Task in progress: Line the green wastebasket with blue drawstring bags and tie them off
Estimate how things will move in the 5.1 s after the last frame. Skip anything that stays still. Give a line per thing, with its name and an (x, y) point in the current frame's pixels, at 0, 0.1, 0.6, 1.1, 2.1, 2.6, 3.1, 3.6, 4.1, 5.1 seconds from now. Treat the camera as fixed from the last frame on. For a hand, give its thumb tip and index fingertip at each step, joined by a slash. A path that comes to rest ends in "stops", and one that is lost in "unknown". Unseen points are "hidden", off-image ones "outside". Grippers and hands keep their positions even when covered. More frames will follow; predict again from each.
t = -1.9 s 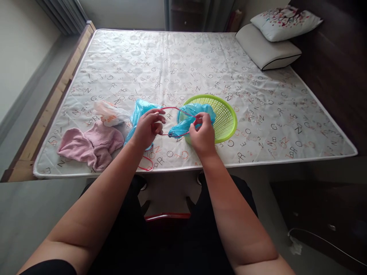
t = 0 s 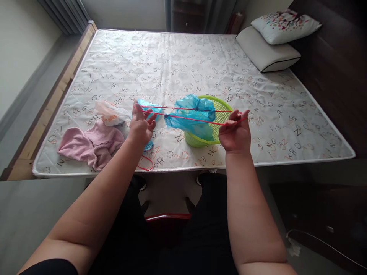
blue drawstring bag with trash: (192, 118) (192, 118) (193, 121) (193, 118) (194, 128) (192, 129) (190, 127) (192, 126) (188, 127) (188, 127)
left hand: (139, 103)/(139, 99) (137, 101)/(141, 99) (135, 102)/(145, 96) (133, 108)/(145, 98) (168, 114)/(168, 120) (184, 129)/(175, 138) (188, 137)/(186, 135) (190, 134)/(192, 140) (198, 141)/(193, 144) (198, 137)/(194, 139)
right hand: (247, 106)/(234, 116) (248, 106)/(234, 116) (253, 109)/(239, 121) (249, 111)/(240, 118) (234, 108)/(229, 107) (187, 129)/(185, 122) unknown

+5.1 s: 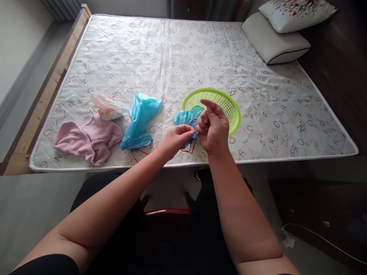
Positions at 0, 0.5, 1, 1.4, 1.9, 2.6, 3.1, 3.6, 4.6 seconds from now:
blue drawstring bag with trash: (188, 121) (186, 122) (188, 123) (196, 117) (196, 116) (193, 116) (194, 119) (190, 121) (190, 115)
left hand: (199, 132)/(195, 134) (202, 140)/(196, 142) (195, 136)/(189, 141) (190, 132)/(185, 136) (191, 134)/(187, 137) (184, 118)/(178, 122) (182, 117)/(177, 122) (184, 123)/(181, 125) (189, 136)/(195, 135)
right hand: (208, 104)/(199, 100) (194, 112)/(187, 116) (193, 114)/(196, 97) (185, 130)/(178, 126) (187, 131)/(185, 133) (185, 127)/(182, 128) (178, 133)/(173, 136) (194, 118)/(188, 122) (188, 119)/(186, 123)

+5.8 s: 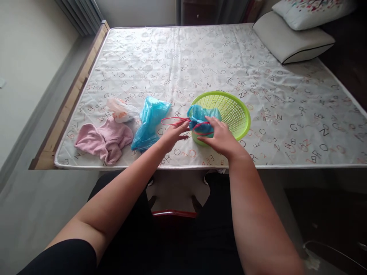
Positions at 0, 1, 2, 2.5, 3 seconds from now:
blue drawstring bag with trash: (202, 120) (195, 115) (173, 122) stops
green wastebasket: (222, 117) (222, 117) (222, 117) (222, 117) (205, 112)
pink towel: (104, 139) (104, 139) (148, 125) (194, 110) (236, 116)
right hand: (198, 133)/(206, 122) (207, 114)/(193, 119) (170, 147)/(166, 140) (170, 134)/(177, 103) (237, 112)/(231, 109)

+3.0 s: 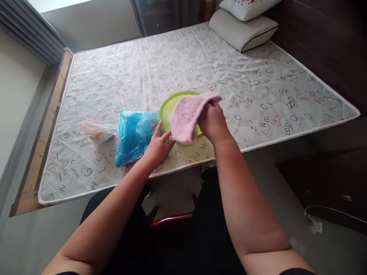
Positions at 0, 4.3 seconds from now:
green wastebasket: (173, 115) (202, 129)
pink towel: (189, 115) (184, 133)
left hand: (174, 140)/(172, 129) (177, 150)/(174, 137)
right hand: (198, 108)/(194, 107) (178, 138)/(181, 124)

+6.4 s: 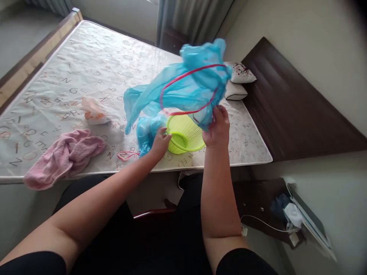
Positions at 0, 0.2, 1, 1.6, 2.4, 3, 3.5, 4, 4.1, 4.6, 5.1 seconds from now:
empty blue drawstring bag: (181, 88) (179, 106) (230, 129) (199, 134) (184, 129) (184, 132) (185, 140) (183, 136) (184, 140) (182, 142) (181, 142)
green wastebasket: (186, 134) (185, 136) (194, 135) (194, 131) stops
left hand: (170, 134)/(168, 129) (170, 134)/(171, 131) (175, 135)/(178, 131) (177, 136)/(180, 135) (174, 125)/(169, 125) (171, 125)/(173, 127) (181, 141)/(180, 133) (166, 132)/(166, 132) (168, 137)/(170, 137) (166, 138)/(163, 137) (161, 137)/(166, 121)
right hand: (215, 112)/(215, 111) (207, 131)/(213, 126) (267, 132)/(251, 126) (215, 129)/(208, 125) (206, 131)/(200, 134) (209, 129)/(213, 135) (203, 135)/(205, 135) (208, 134)/(208, 135) (210, 136)/(210, 137) (211, 139)/(212, 138) (203, 135)/(205, 133)

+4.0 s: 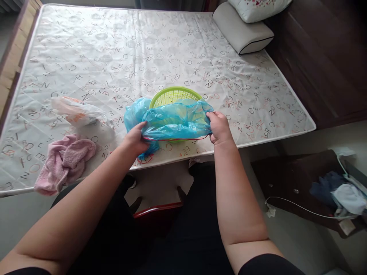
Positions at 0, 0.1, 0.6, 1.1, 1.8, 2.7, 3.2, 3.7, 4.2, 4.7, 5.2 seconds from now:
empty blue drawstring bag: (177, 121) (179, 125) (179, 128) (176, 128) (175, 130) (170, 140) (173, 145) (173, 146) stops
green wastebasket: (178, 112) (178, 112) (178, 112) (178, 112) (178, 112) (170, 143) (172, 146) (172, 150) stops
left hand: (150, 121)/(151, 121) (155, 126)/(158, 126) (155, 128)/(152, 127) (146, 128)/(148, 107) (148, 123)/(147, 120) (138, 110)/(139, 115) (148, 118)/(148, 116) (149, 118)/(150, 116) (148, 115)/(149, 114) (140, 108)/(143, 112) (143, 109)/(139, 102)
right hand: (206, 113)/(207, 114) (209, 115)/(210, 116) (213, 118)/(214, 116) (201, 115)/(202, 111) (207, 116)/(201, 113) (197, 115)/(194, 113) (196, 114)/(198, 110) (197, 105)/(196, 113) (188, 113)/(189, 122) (191, 108)/(196, 120) (182, 120)/(186, 117)

